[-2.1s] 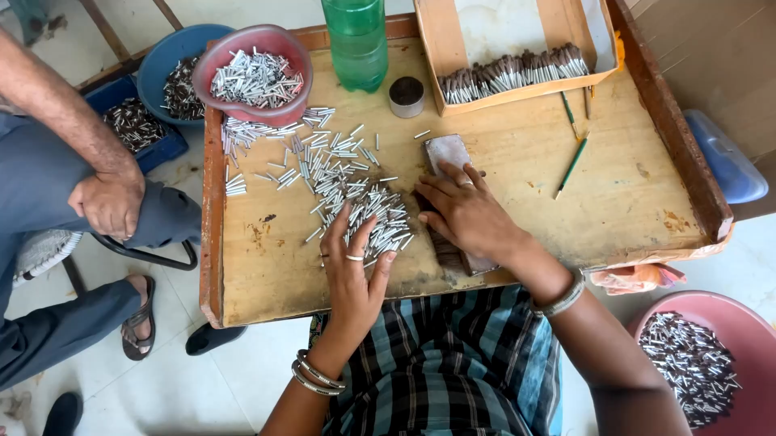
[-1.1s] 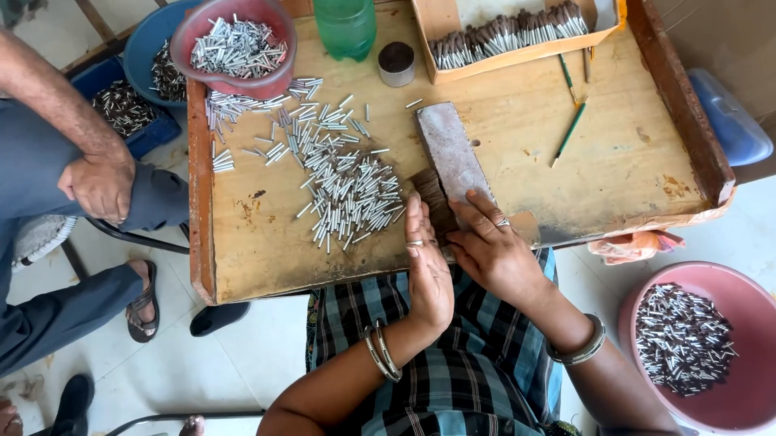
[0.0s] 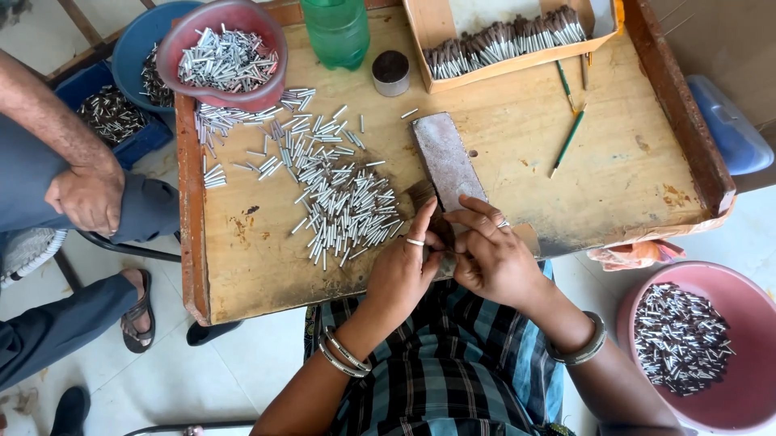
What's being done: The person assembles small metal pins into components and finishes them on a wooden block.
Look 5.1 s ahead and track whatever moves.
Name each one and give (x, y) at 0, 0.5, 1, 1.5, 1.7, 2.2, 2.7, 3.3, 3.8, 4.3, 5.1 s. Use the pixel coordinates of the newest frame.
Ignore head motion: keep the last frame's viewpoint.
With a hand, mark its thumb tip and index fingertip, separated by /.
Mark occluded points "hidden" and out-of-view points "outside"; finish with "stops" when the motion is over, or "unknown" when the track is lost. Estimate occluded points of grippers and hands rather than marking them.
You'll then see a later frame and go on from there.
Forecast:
brown bristle tuft: hidden (467, 299) (445, 284) (471, 272) (473, 275) (471, 290) (466, 298) (473, 311) (458, 307) hidden hidden
small silver metal tube: hidden hidden hidden hidden hidden (459, 290) (456, 301) (464, 311) (470, 308) hidden hidden
left hand: (441, 260)/(428, 200) (461, 307)/(464, 292) (440, 289)/(448, 294) (284, 169)/(279, 166) (283, 179)/(277, 176) (452, 295)/(456, 283) (451, 301)/(454, 292) (456, 313)/(449, 293) (457, 310)/(448, 285) (406, 263)/(399, 236) (438, 262)/(433, 204)
right hand: (457, 253)/(458, 249) (468, 305)/(463, 298) (445, 302)/(448, 295) (465, 268)/(467, 262) (466, 270)/(467, 264) (475, 292)/(475, 290) (471, 310)/(467, 299) (477, 322)/(478, 304) (474, 317)/(479, 305) (451, 274)/(450, 259) (452, 257)/(450, 248)

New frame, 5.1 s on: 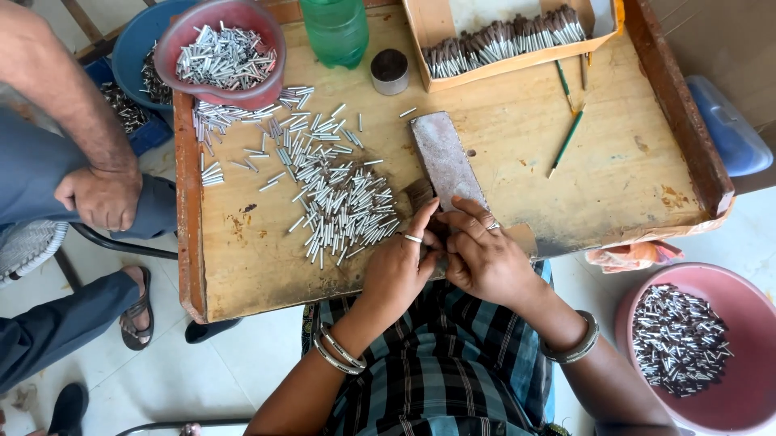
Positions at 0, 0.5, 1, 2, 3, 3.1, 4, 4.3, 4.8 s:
brown bristle tuft: hidden (465, 309) (446, 282) (458, 270) (467, 299) (466, 303) (450, 304) (415, 266) hidden
small silver metal tube: hidden hidden hidden (436, 265) (455, 294) (453, 297) (462, 303) (433, 263) (406, 226)
left hand: (437, 257)/(433, 199) (463, 317)/(468, 301) (427, 286)/(435, 296) (423, 268)/(431, 260) (448, 301)/(446, 290) (451, 305)/(445, 292) (453, 308)/(444, 282) (434, 276)/(427, 248) (420, 265)/(421, 229)
right hand: (450, 252)/(449, 243) (466, 311)/(459, 300) (443, 300)/(445, 294) (467, 278)/(465, 275) (462, 319)/(468, 292) (468, 317)/(468, 302) (471, 314)/(472, 302) (450, 291)/(449, 272) (445, 247)/(444, 227)

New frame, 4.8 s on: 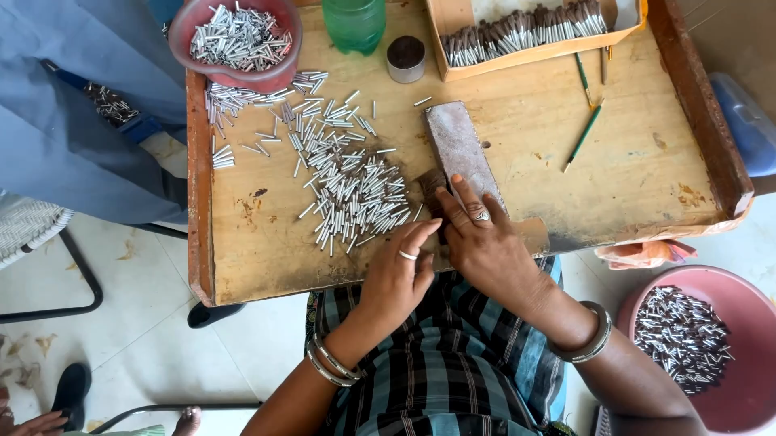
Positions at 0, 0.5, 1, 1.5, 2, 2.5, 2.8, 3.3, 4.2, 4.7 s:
brown bristle tuft: hidden hidden (476, 308) (461, 278) (476, 261) (476, 279) (475, 287) (474, 300) (461, 294) hidden
small silver metal tube: hidden hidden hidden hidden hidden (463, 278) (464, 288) (459, 299) (471, 297) hidden
left hand: (431, 256)/(434, 220) (451, 253)/(449, 192) (476, 305)/(480, 291) (445, 284)/(454, 286) (304, 171)/(297, 170) (458, 285)/(466, 272) (459, 290)/(463, 278) (461, 303)/(455, 289) (462, 297)/(460, 272) (437, 298)/(439, 277)
right hand: (456, 239)/(456, 219) (467, 248)/(466, 241) (479, 309)/(471, 299) (455, 294)/(457, 291) (473, 257)/(476, 251) (480, 281)/(481, 281) (480, 290)/(484, 285) (478, 312)/(479, 298) (477, 311)/(480, 293) (462, 250)/(464, 240)

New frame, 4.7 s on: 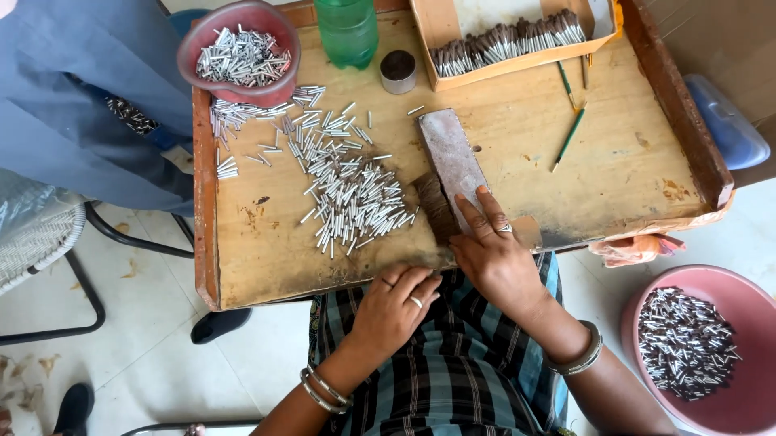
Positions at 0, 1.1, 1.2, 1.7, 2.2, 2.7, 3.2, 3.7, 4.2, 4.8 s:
brown bristle tuft: hidden (469, 283) (475, 294) (451, 274) (469, 260) (480, 268) (467, 281) (459, 285) (459, 291) (446, 309)
small silver metal tube: hidden hidden hidden hidden hidden hidden (456, 283) (449, 283) (442, 289) (458, 310)
left hand: (435, 296)/(436, 276) (463, 292)/(473, 252) (467, 300)/(478, 281) (445, 277)/(452, 286) (259, 160)/(266, 154) (281, 170)/(274, 168) (448, 289)/(456, 279) (444, 287)/(447, 274) (446, 294)/(436, 280) (451, 316)/(439, 288)
right hand: (458, 249)/(459, 239) (479, 278)/(482, 275) (478, 294)/(476, 285) (448, 293)/(449, 275) (469, 257)/(471, 252) (471, 266)/(473, 258) (470, 283)/(467, 281) (464, 287)/(466, 281) (462, 310)/(467, 281) (463, 327)/(466, 299)

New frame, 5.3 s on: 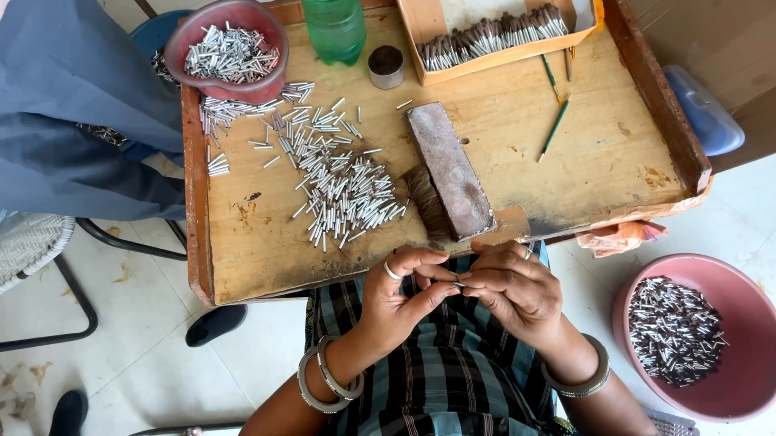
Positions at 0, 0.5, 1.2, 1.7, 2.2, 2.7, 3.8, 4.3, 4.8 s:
brown bristle tuft: hidden hidden hidden (467, 279) (440, 258) (453, 261) (450, 276) (434, 281) (441, 281)
left hand: (452, 289)/(441, 258) (402, 232)/(389, 200) (436, 239)/(428, 177) (460, 276)/(469, 261) (432, 268)/(438, 272) (298, 181)/(293, 179) (437, 278)/(438, 267) (441, 286)/(431, 258) (445, 287)/(436, 254)
right hand: (467, 289)/(467, 277) (452, 244)/(451, 232) (447, 233)/(439, 216) (472, 280)/(468, 271) (436, 277)/(440, 269) (449, 257)/(450, 252) (454, 283)/(453, 273) (457, 297)/(458, 275) (458, 291)/(459, 275)

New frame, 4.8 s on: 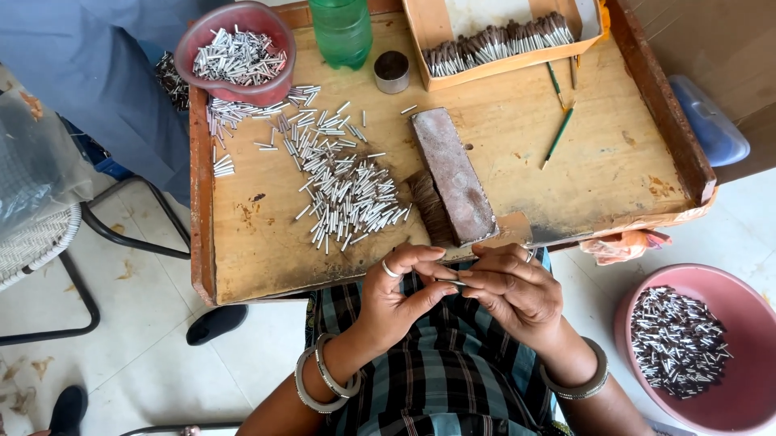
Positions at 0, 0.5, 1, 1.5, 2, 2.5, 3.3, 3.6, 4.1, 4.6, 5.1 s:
brown bristle tuft: hidden hidden hidden (465, 240) (458, 254) (469, 251) (476, 250) (479, 263) (470, 273) (469, 279) (452, 285)
small silver metal tube: hidden hidden hidden hidden hidden hidden (424, 231) (467, 264) (458, 272) (456, 279) (464, 287)
left hand: (449, 287)/(442, 254) (409, 231)/(402, 201) (437, 247)/(437, 196) (453, 250)/(450, 196) (447, 257)/(453, 253) (385, 217)/(379, 194) (415, 235)/(419, 223) (460, 272)/(466, 259) (449, 274)/(452, 262) (448, 282)/(442, 264) (450, 286)/(442, 262)
right hand: (464, 292)/(464, 276) (453, 252)/(453, 234) (444, 246)/(436, 210) (483, 249)/(481, 238) (451, 290)/(459, 252) (464, 248)/(465, 244) (476, 252)/(474, 249) (481, 266)/(481, 264) (474, 280)/(473, 272) (468, 292)/(469, 275) (468, 299)/(471, 279)

